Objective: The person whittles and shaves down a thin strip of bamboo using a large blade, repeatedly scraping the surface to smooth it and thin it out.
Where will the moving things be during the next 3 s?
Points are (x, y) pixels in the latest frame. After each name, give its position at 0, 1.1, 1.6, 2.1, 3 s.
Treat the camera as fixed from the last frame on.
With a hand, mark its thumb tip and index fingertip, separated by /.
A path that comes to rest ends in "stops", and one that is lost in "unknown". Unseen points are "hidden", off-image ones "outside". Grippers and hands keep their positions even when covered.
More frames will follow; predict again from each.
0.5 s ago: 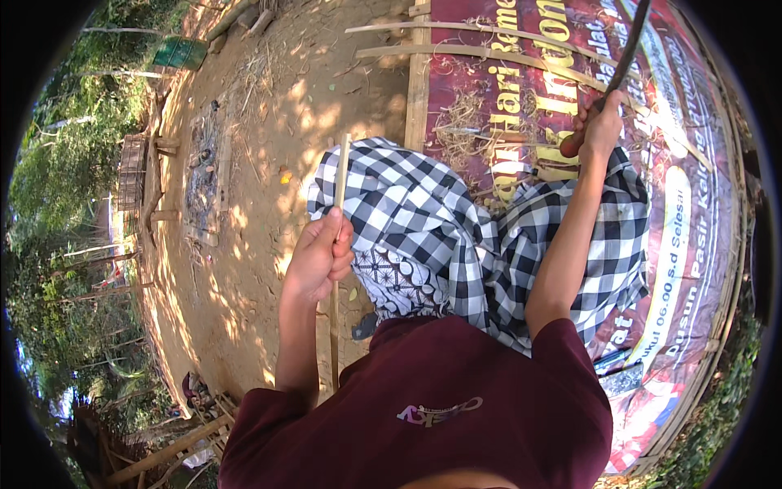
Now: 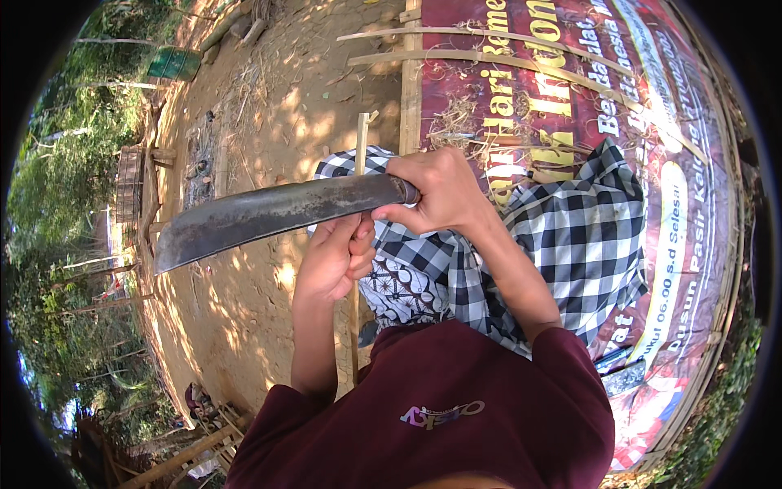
thin bamboo strip: (357, 238) (354, 248) (357, 241) (358, 245) (345, 261)
large steel machete: (299, 205) (434, 79) (513, 52) (306, 217) (565, 46)
left hand: (351, 200)/(357, 235) (346, 221)/(351, 256) (355, 209)/(363, 241) (358, 214)/(365, 245) (340, 234)/(356, 252)
right hand: (374, 212)/(400, 182) (472, 127)/(486, 123) (513, 103)/(505, 123) (369, 226)/(400, 194) (556, 95)/(553, 116)

